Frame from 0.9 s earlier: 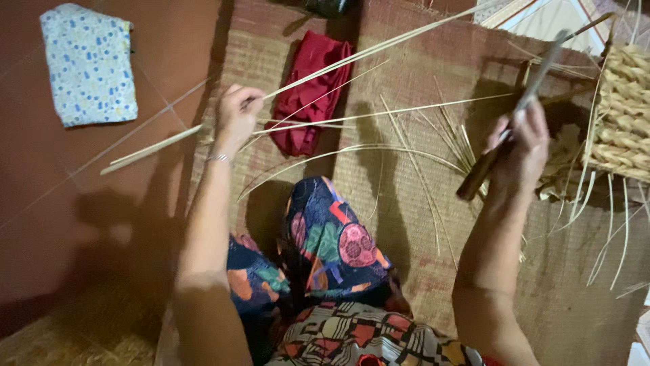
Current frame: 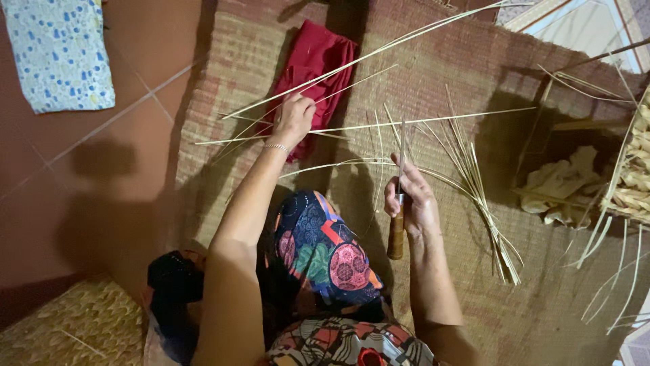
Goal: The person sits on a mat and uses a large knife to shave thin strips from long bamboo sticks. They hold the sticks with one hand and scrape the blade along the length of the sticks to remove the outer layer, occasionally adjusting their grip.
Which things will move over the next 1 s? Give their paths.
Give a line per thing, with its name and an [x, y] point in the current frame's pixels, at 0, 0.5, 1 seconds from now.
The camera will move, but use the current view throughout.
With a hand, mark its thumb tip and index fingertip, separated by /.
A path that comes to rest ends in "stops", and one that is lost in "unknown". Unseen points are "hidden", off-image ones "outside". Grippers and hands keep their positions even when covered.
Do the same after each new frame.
large knife with wooden handle: [399, 191] [400, 206] [332, 271]
long thin bamboo stick: [366, 126] [342, 132] [353, 245]
left hand: [316, 105]/[315, 106] [326, 133]/[327, 132] [264, 262]/[267, 261]
right hand: [403, 177]/[394, 156] [404, 196]/[395, 169] [334, 279]/[316, 232]

